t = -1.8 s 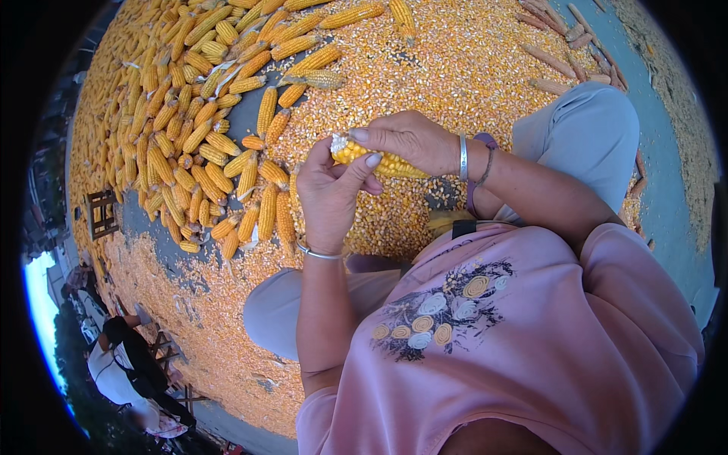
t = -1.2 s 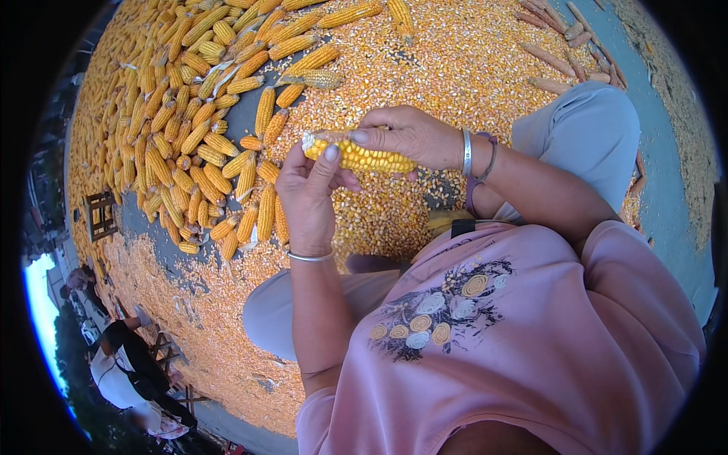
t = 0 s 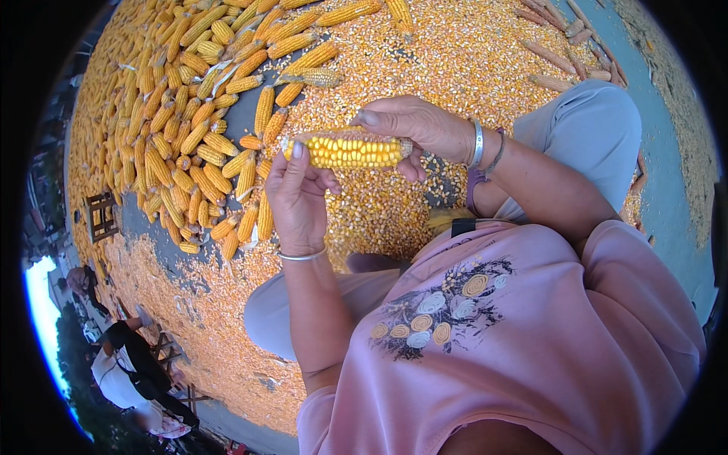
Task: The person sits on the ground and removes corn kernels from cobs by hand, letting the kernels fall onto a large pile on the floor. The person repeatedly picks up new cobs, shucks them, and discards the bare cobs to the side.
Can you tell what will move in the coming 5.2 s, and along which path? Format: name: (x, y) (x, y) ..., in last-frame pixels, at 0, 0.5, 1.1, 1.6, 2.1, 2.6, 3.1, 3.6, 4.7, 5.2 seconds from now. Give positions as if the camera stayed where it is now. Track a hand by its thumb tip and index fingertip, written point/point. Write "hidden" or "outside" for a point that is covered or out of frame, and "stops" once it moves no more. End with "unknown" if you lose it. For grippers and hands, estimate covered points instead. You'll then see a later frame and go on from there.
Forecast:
partly shelled yellow corn cob: (347, 149) (352, 151) (359, 152) (364, 150) (349, 139) (354, 143) (367, 139) (354, 139) (365, 133) (360, 147)
left hand: (293, 149)/(307, 145) (317, 145)/(324, 145) (332, 144)/(337, 150) (337, 143)/(346, 151) (311, 144)/(320, 144) (333, 149)/(335, 149) (350, 145)/(349, 147) (329, 146)/(325, 146) (359, 145)/(342, 142) (341, 141)/(336, 150)
right hand: (359, 115)/(366, 146) (362, 130)/(369, 135) (360, 133)/(364, 138) (361, 132)/(379, 141) (368, 92)/(353, 108) (361, 110)/(366, 126) (372, 91)/(375, 116) (374, 90)/(368, 110) (382, 79)/(381, 102) (362, 109)/(371, 129)

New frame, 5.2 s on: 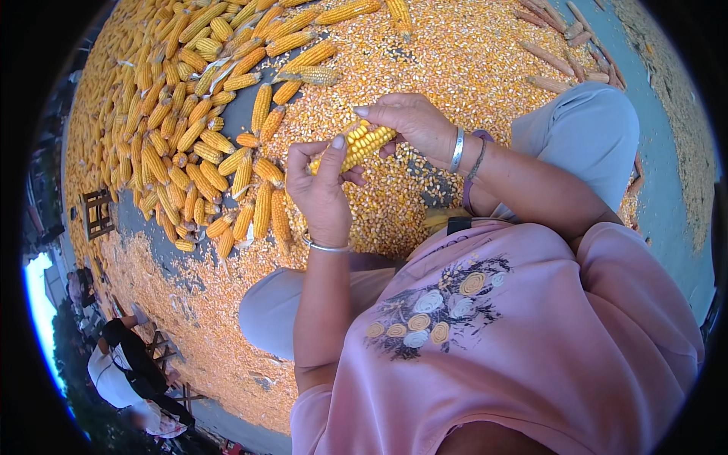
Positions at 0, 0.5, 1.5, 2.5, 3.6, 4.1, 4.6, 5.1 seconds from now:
partly shelled yellow corn cob: (357, 146) (353, 150) (381, 158) (398, 137) (397, 136) (402, 129) (402, 139) (399, 140)
left hand: (338, 139)/(332, 148) (310, 134)/(320, 154) (348, 140)/(368, 146) (355, 141)/(385, 148) (376, 147)/(383, 162) (364, 138)/(385, 150) (384, 135)/(396, 152) (370, 139)/(386, 148)
right hand: (359, 107)/(368, 128) (357, 115)/(365, 132) (365, 107)/(373, 121) (387, 83)/(382, 92) (384, 85)/(384, 91) (392, 74)/(394, 83) (383, 83)/(387, 94) (382, 79)/(386, 92)

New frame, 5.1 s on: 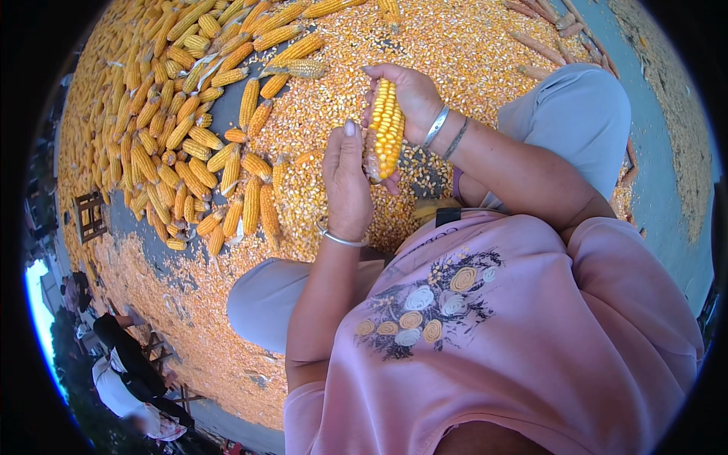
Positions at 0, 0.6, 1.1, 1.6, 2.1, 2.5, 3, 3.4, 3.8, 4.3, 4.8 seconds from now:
partly shelled yellow corn cob: (384, 129) (378, 143) (375, 147) (380, 157) (378, 156) (374, 164) (373, 165) (382, 171) (378, 171) (378, 173) (356, 167)
left hand: (354, 128)/(371, 137) (352, 128)/(370, 132) (338, 132)/(363, 133) (354, 126)/(373, 123) (336, 126)/(364, 120) (335, 128)/(369, 133) (327, 128)/(368, 129) (354, 126)/(367, 123) (340, 132)/(360, 132) (341, 131)/(360, 128) (323, 118)/(351, 128)
right hand: (367, 68)/(371, 82) (352, 85)/(357, 100) (355, 92)/(361, 108) (352, 98)/(351, 118) (354, 89)/(347, 119) (346, 97)/(333, 129) (345, 95)/(331, 129) (344, 102)/(334, 134) (346, 101)/(334, 133) (344, 103)/(334, 136) (368, 36)/(360, 65)

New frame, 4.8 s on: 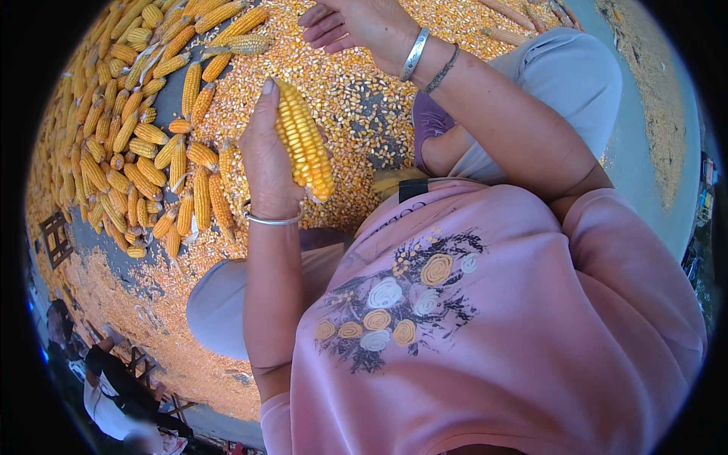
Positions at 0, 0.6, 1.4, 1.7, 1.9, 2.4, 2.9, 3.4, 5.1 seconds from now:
partly shelled yellow corn cob: (303, 141) (271, 160) (308, 168) (312, 143) (316, 120) (306, 125) (310, 130) (314, 139) hidden
left hand: (260, 89)/(294, 98) (219, 110)/(260, 114) (252, 120)/(295, 123) (263, 118)/(294, 125) (274, 115)/(307, 120) (268, 116)/(296, 119) (278, 113)/(304, 121) (281, 110)/(314, 116) unknown
right hand: outside/(303, 26) (435, 157)/(423, 148) (289, 108)/(293, 124) (312, 79)/(300, 87) (323, 60)/(310, 69) (317, 64)/(302, 79) (316, 73)/(306, 89) (310, 79)/(304, 94) unknown

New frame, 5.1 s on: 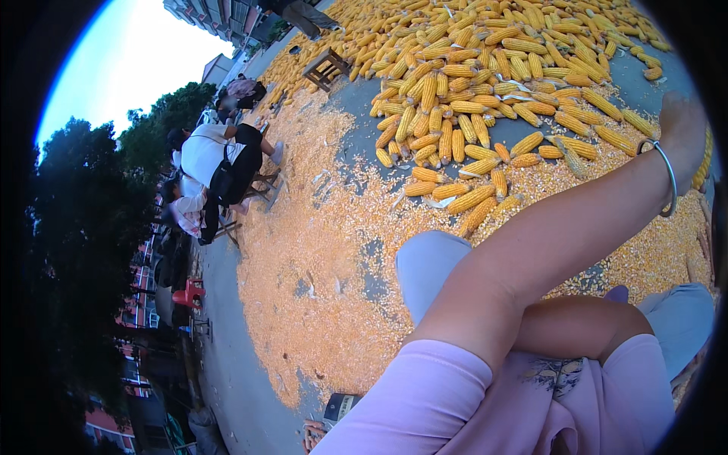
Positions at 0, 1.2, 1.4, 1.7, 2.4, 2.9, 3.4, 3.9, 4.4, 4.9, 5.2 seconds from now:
partly shelled yellow corn cob: (703, 159) (625, 220) (625, 229) (641, 219) (635, 227) (638, 225) (633, 229) (641, 225) (640, 227) (636, 222) (633, 226)

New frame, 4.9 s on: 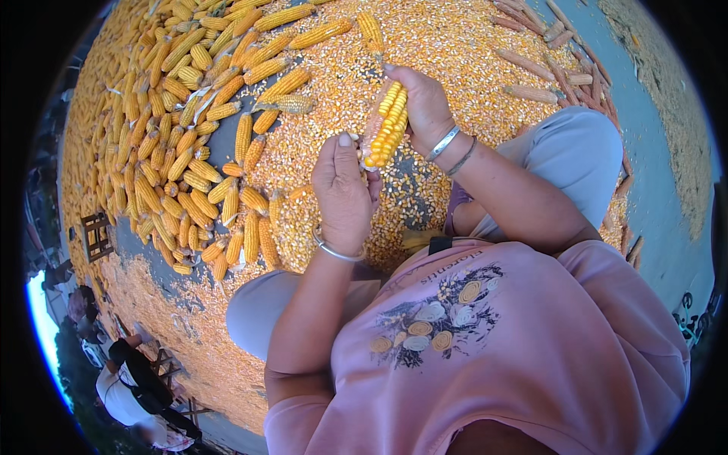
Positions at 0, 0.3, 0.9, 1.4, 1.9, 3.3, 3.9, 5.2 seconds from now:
partly shelled yellow corn cob: (384, 123) (385, 131) (381, 157) (379, 157) (382, 146) (374, 175) (372, 177) (358, 172)
left hand: (345, 136)/(364, 149) (337, 128)/(360, 142) (363, 127)/(386, 145) (343, 130)/(375, 141) (352, 137)/(378, 137) (332, 130)/(366, 134) (336, 139)/(360, 139) (317, 129)/(342, 140)
right hand: (387, 68)/(386, 88) (380, 66)/(376, 91) (360, 91)/(370, 123) (362, 90)/(371, 119) (368, 77)/(371, 111) (352, 110)/(357, 129) (351, 112)/(361, 132) (346, 124)/(351, 138)

